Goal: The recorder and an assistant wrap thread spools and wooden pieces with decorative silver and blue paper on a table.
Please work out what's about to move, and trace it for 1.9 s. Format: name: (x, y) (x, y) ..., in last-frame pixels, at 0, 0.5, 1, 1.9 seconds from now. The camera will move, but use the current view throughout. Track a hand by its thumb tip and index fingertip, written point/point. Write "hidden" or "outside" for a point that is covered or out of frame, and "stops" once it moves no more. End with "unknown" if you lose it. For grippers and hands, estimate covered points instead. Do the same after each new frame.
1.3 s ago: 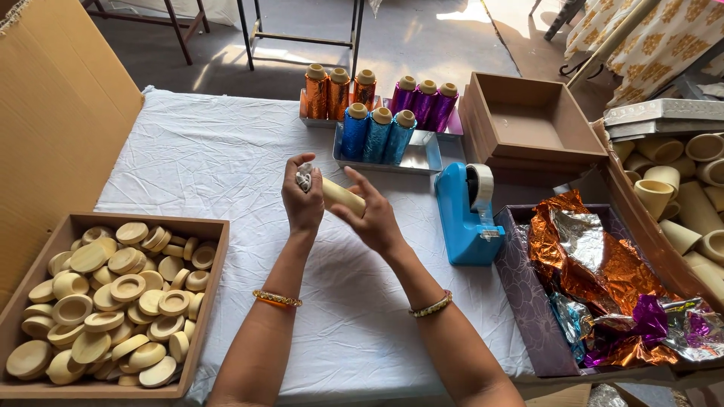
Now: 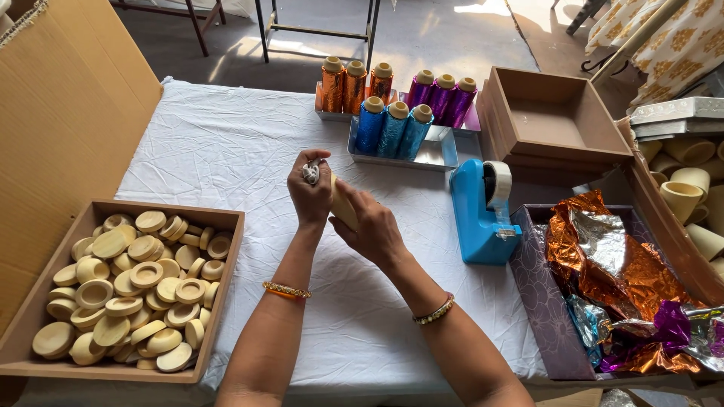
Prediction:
bare wooden cylinder: (343, 203) (344, 207) (359, 189) (394, 174)
crumpled white cloth: (311, 172) (312, 172) (331, 166) (376, 178)
left hand: (322, 163)/(327, 156) (328, 165)/(333, 163) (301, 157)/(321, 148) (379, 203)/(389, 164)
right hand: (331, 218)/(341, 177) (335, 207)/(342, 175) (353, 194)/(387, 156) (397, 175)/(397, 172)

